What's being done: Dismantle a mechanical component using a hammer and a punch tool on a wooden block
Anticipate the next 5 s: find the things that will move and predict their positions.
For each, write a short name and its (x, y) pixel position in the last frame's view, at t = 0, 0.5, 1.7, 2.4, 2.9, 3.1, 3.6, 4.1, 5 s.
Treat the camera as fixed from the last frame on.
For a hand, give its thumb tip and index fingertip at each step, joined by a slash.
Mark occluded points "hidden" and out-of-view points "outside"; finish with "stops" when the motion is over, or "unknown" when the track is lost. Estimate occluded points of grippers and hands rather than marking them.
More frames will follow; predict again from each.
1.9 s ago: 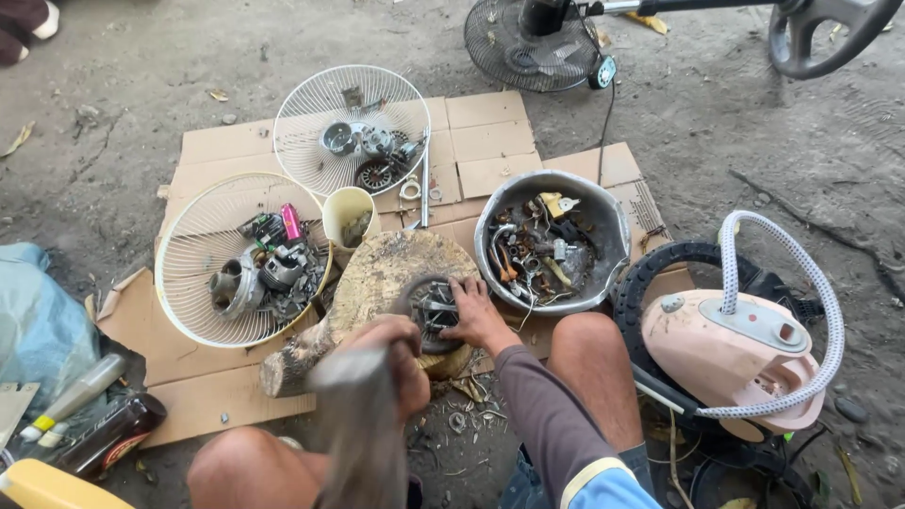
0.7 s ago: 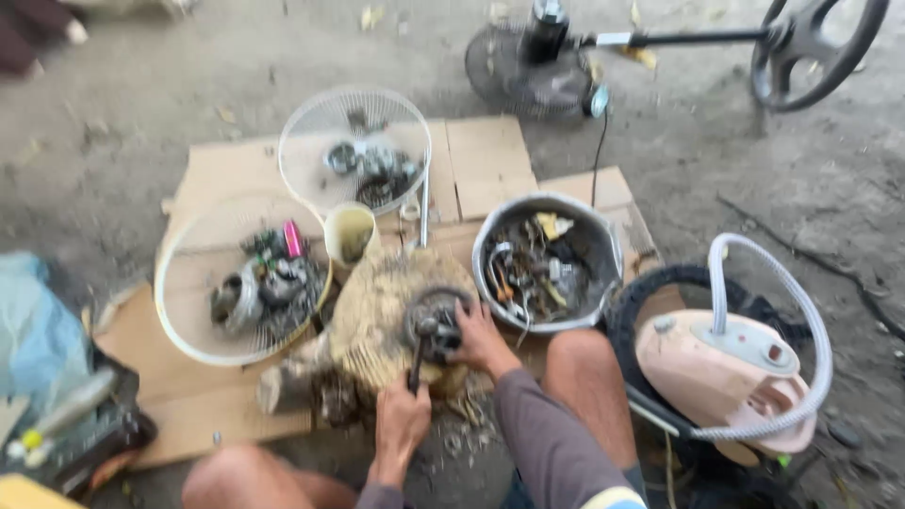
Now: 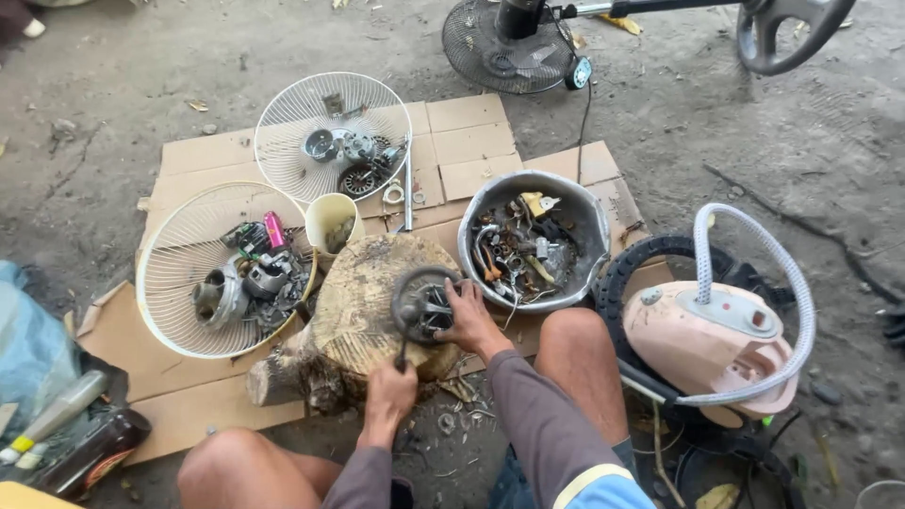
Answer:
ball-peen hammer with dark handle: (403, 346) (366, 381) (359, 383) (366, 379) (374, 338) (401, 330) (425, 341) (411, 336) (402, 342)
round metal motor component: (430, 305) (434, 305) (421, 318) (419, 317) (413, 322) (419, 324) (410, 323) (412, 320) (418, 323)
left hand: (407, 360)/(416, 375) (372, 391)/(382, 401) (370, 394)/(377, 402) (376, 390)/(383, 401) (383, 360)/(390, 357) (409, 350)/(406, 340) (424, 368)/(420, 369) (424, 370)/(413, 371) (414, 368)/(415, 361)
right hand: (438, 338)/(447, 277) (451, 333)/(445, 272) (439, 340)/(421, 283) (446, 339)/(435, 284) (433, 356)/(429, 298) (436, 359)/(432, 304) (428, 360)/(433, 306) (434, 354)/(433, 298) (438, 351)/(437, 300)

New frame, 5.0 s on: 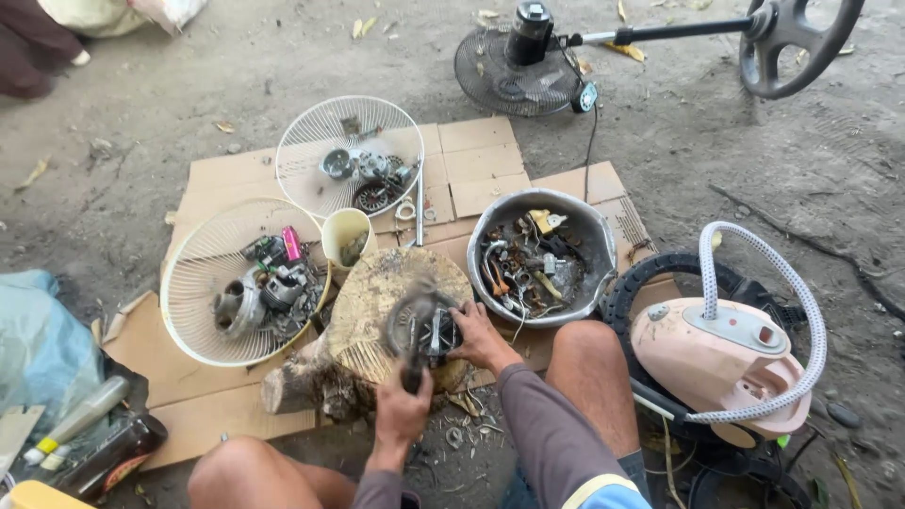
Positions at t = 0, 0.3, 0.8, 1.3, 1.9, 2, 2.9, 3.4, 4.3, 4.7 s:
ball-peen hammer with dark handle: (416, 346) (396, 331) (420, 321) (366, 336) (411, 342) (412, 337) (419, 337) (421, 335) (406, 335) (402, 335)
round metal motor component: (431, 331) (434, 330) (438, 324) (432, 319) (440, 312) (439, 317) (432, 322) (424, 322) (432, 304) (433, 304)
left hand: (427, 372)/(428, 366) (415, 376)/(411, 378) (434, 364)/(432, 367) (424, 328)/(416, 326) (422, 378)/(418, 392) (423, 377)/(418, 391) (425, 378)/(420, 385) (427, 374)/(424, 385) (418, 374)/(416, 381) (415, 375)/(416, 384)
right hand: (450, 359)/(450, 308) (453, 360)/(452, 310) (455, 353)/(456, 301) (450, 353)/(455, 303) (457, 336)/(459, 286) (453, 343)/(457, 290) (452, 333)/(433, 285) (449, 340)/(439, 290) (441, 327)/(447, 279) (442, 329)/(446, 283)

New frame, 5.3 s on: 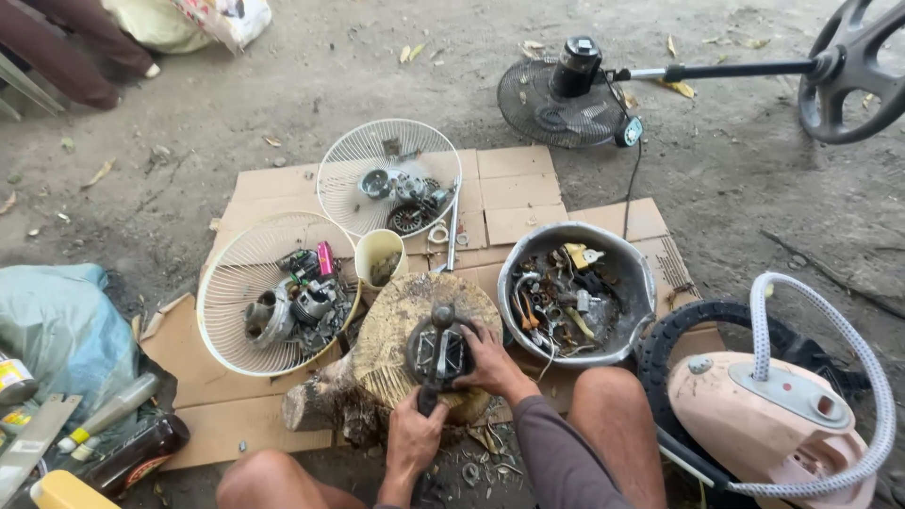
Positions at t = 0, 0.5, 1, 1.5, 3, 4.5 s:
ball-peen hammer with dark handle: (434, 361) (439, 359) (365, 338) (426, 372) (380, 401) (386, 384)
left hand: (444, 403)/(444, 406) (441, 404)/(438, 393) (423, 371)/(415, 353) (434, 405)/(432, 408) (397, 426)/(404, 432) (400, 409)/(400, 419)
right hand: (457, 388)/(461, 323) (462, 380)/(462, 323) (458, 380)/(460, 323) (456, 369)/(458, 317) (457, 360)/(461, 308) (454, 375)/(453, 317)

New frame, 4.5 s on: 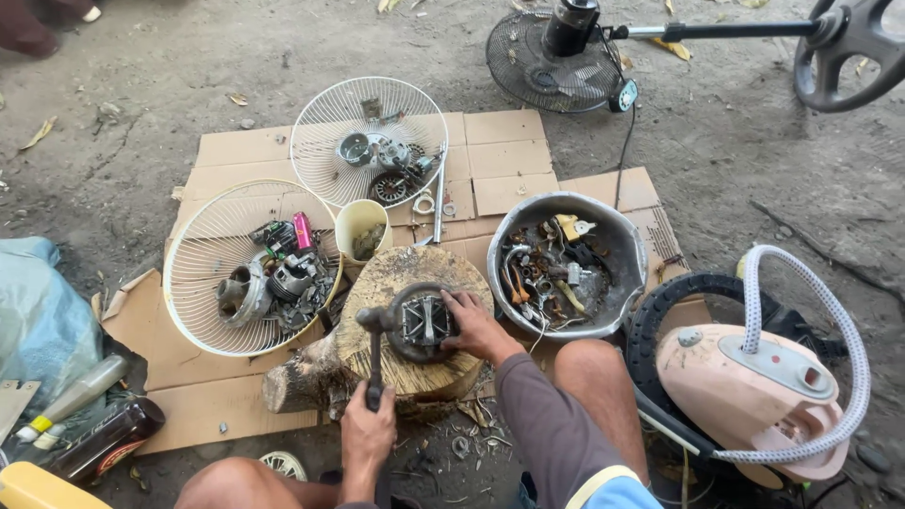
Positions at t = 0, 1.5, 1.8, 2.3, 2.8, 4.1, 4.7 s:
ball-peen hammer with dark handle: (375, 361) (374, 346) (315, 466) (372, 346) (443, 350) (398, 354) (398, 354)
round metal motor component: (424, 320) (438, 318) (440, 318) (446, 311) (452, 303) (470, 293) (468, 297)
left hand: (391, 385)/(390, 394) (413, 390)/(407, 374) (385, 393)/(362, 388) (401, 389)/(400, 389) (439, 388)/(436, 391) (384, 333)/(369, 303) (381, 337)/(362, 322)
right hand: (445, 348)/(443, 290) (455, 344)/(456, 290) (457, 345)/(459, 292) (469, 337)/(471, 283) (476, 328)/(475, 282) (470, 300)/(495, 264) (468, 303)/(490, 267)

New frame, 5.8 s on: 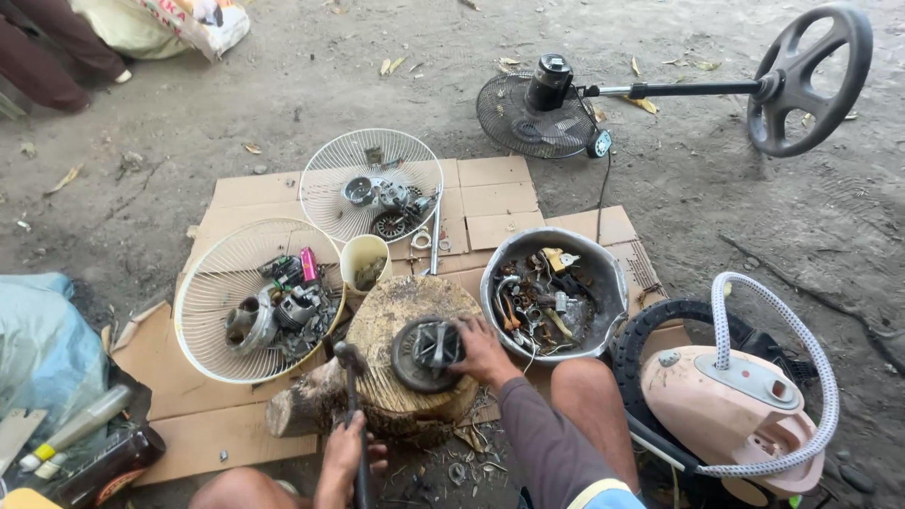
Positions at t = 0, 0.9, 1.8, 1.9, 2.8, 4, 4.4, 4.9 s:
ball-peen hammer with dark handle: (353, 400) (426, 390) (424, 376) (424, 371) (417, 355) (422, 368) (415, 372) (440, 401)
left hand: (355, 415)/(365, 423) (421, 428)/(421, 423) (422, 418)/(418, 415) (427, 407)/(420, 402) (426, 400)/(421, 410) (429, 404)/(424, 400) (438, 402)/(436, 392) (440, 428)/(438, 437)
right hand: (449, 375)/(450, 320) (450, 378)/(450, 327) (447, 375)/(451, 326) (448, 377)/(452, 326) (455, 381)/(458, 323) (457, 380)/(461, 327) (460, 387)/(465, 331) (458, 375)/(468, 323)

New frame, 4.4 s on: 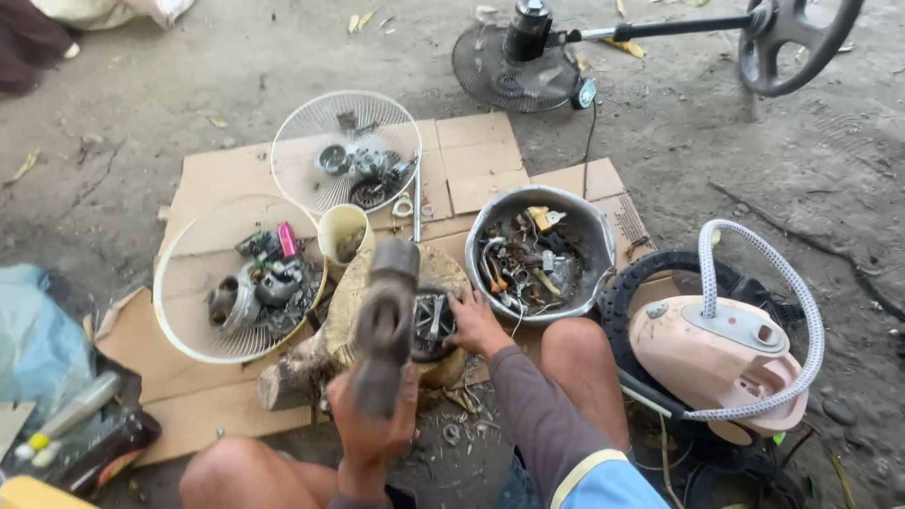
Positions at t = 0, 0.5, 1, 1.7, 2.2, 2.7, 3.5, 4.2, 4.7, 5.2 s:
ball-peen hammer with dark handle: (383, 339) (423, 363) (303, 384) (393, 317) (425, 338) (369, 411) (383, 358) (386, 324) (394, 315) (365, 337)
left hand: (414, 367)/(411, 357) (426, 389)/(426, 397) (398, 342)/(396, 341) (415, 357)/(416, 362) (426, 364)/(423, 369) (422, 345)/(411, 345) (397, 389)/(398, 398) (410, 362)/(413, 371) (411, 330)/(421, 335) (415, 326)/(418, 323)
right hand: (447, 346)/(449, 291) (445, 336)/(452, 283) (451, 339)/(450, 288) (446, 338)/(450, 286) (448, 338)/(449, 291) (448, 342)/(452, 292) (430, 305)/(460, 277) (443, 336)/(448, 282) (441, 337)/(446, 288) (447, 343)/(448, 292)

